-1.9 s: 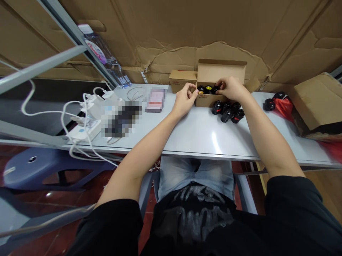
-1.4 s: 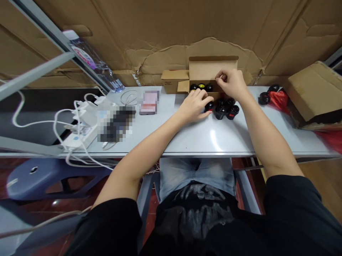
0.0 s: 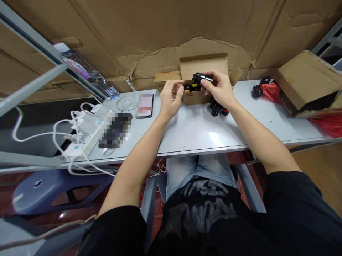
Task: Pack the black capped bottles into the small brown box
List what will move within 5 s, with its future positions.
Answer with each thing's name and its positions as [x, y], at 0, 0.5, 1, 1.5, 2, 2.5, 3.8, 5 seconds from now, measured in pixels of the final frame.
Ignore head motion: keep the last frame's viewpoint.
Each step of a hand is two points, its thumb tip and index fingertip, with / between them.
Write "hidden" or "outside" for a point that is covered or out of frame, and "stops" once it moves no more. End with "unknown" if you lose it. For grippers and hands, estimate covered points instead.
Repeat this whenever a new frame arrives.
black capped bottle: [203, 79] [203, 84] [210, 76] [208, 78] [210, 76] [209, 77] [210, 82] [204, 89]
left hand: [183, 86]/[184, 83] [183, 89]/[182, 83] [188, 92]/[186, 87] [186, 92]/[187, 89] [188, 93]/[188, 92] [186, 92]/[187, 91] [184, 92]/[184, 87] [212, 117]/[217, 106]
right hand: [189, 82]/[196, 73] [193, 83]/[197, 80] [198, 76]/[203, 71] [199, 82]/[204, 74] [199, 79]/[204, 73] [199, 83]/[204, 72] [203, 83]/[204, 76] [205, 84]/[204, 90]

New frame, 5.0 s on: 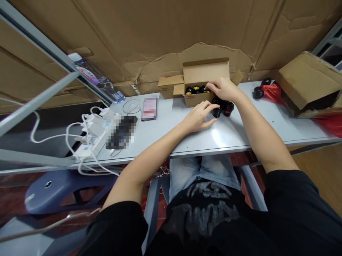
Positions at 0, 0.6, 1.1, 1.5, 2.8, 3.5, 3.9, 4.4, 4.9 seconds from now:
black capped bottle: [216, 112] [207, 111] [196, 93] [214, 73] [223, 73] [221, 73] [221, 76] stops
left hand: [214, 119]/[219, 107] [210, 113]/[209, 107] [197, 100]/[193, 87] [176, 87]/[177, 84] [202, 90]/[207, 91] [199, 89]/[203, 92] [199, 88]/[204, 93] [197, 89]/[203, 90] [178, 88]/[179, 90]
right hand: [206, 86]/[206, 92] [207, 79]/[209, 84] [194, 95]/[190, 94] [214, 69]/[209, 64] [219, 68]/[215, 65] [213, 75]/[215, 68] [214, 73]/[215, 71] stops

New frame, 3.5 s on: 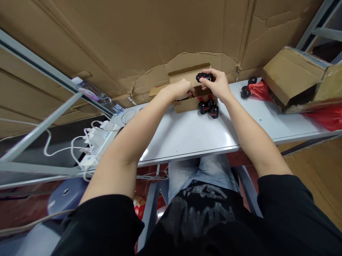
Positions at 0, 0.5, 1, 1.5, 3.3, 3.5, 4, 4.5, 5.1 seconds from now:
black capped bottle: [205, 78] [206, 80] [205, 80] [204, 80] [204, 83] [204, 84] [205, 82] [203, 91] hidden
left hand: [188, 94]/[193, 96] [188, 93]/[194, 97] [186, 94]/[192, 95] [164, 96]/[168, 98] [171, 98]/[174, 98] [172, 99]/[175, 98] [177, 100]/[180, 100] [181, 104]/[184, 104] [199, 111]/[202, 101]
right hand: [196, 80]/[199, 73] [197, 78]/[200, 75] [197, 83]/[199, 75] [195, 81]/[199, 77] [196, 88]/[199, 74] [196, 88]/[199, 73] [198, 87]/[199, 76] [199, 96]/[196, 90] [203, 92]/[197, 95]

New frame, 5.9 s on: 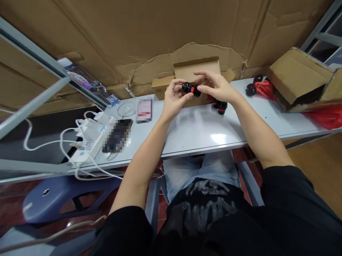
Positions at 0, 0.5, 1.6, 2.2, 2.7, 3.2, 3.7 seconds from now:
black capped bottle: [191, 89] [200, 86] [214, 70] [216, 72] [213, 74] [211, 75] [209, 75]
left hand: [193, 98]/[188, 82] [192, 92]/[188, 84] [177, 92]/[174, 102] [173, 94]/[169, 100] [174, 88]/[169, 98] [172, 90]/[169, 97] [173, 94]/[171, 93]
right hand: [195, 91]/[192, 78] [197, 93]/[196, 85] [207, 72]/[209, 66] [207, 70]/[212, 70] unknown

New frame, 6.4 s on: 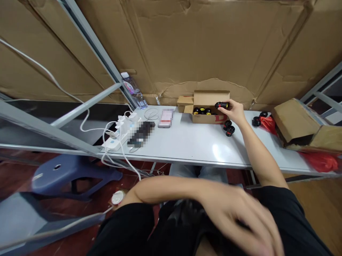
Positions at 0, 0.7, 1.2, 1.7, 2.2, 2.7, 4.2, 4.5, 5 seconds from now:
black capped bottle: [223, 106] [214, 113] stops
black capped bottle: [227, 125] [227, 125] [228, 124] [220, 129] [202, 118] [205, 116] [220, 99] stops
left hand: [242, 255]/outside [196, 120]/[197, 125] [224, 125]/[230, 122] [216, 130]/[220, 125] [200, 116]/[202, 116] [202, 119]/[202, 113] [206, 124]/[209, 124] [207, 125]/[210, 126] [207, 127]/[211, 128]
right hand: [219, 108]/[221, 105] [214, 113]/[215, 110] [216, 108]/[217, 106] [215, 104]/[219, 104] [204, 120]/[203, 114] [202, 118]/[203, 116] [215, 99]/[220, 97] [217, 109]/[219, 99] [216, 104]/[220, 95]

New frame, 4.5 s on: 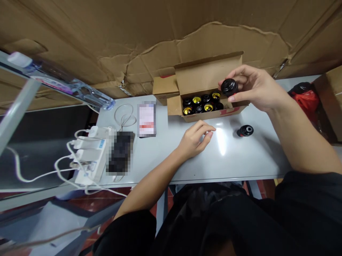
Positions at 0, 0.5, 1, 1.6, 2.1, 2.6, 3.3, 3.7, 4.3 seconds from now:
black capped bottle: [229, 88] [233, 85] [231, 88] [238, 87] [236, 86] [234, 86] [232, 90] stops
left hand: [212, 132]/[215, 133] [212, 134]/[217, 135] [213, 134]/[217, 136] [215, 133]/[217, 135] [135, 155]/[122, 149] [132, 160]/[122, 159] [202, 127]/[201, 125] unknown
right hand: [226, 106]/[229, 81] [227, 99]/[233, 72] [224, 103]/[223, 79] [228, 97]/[229, 79] unknown

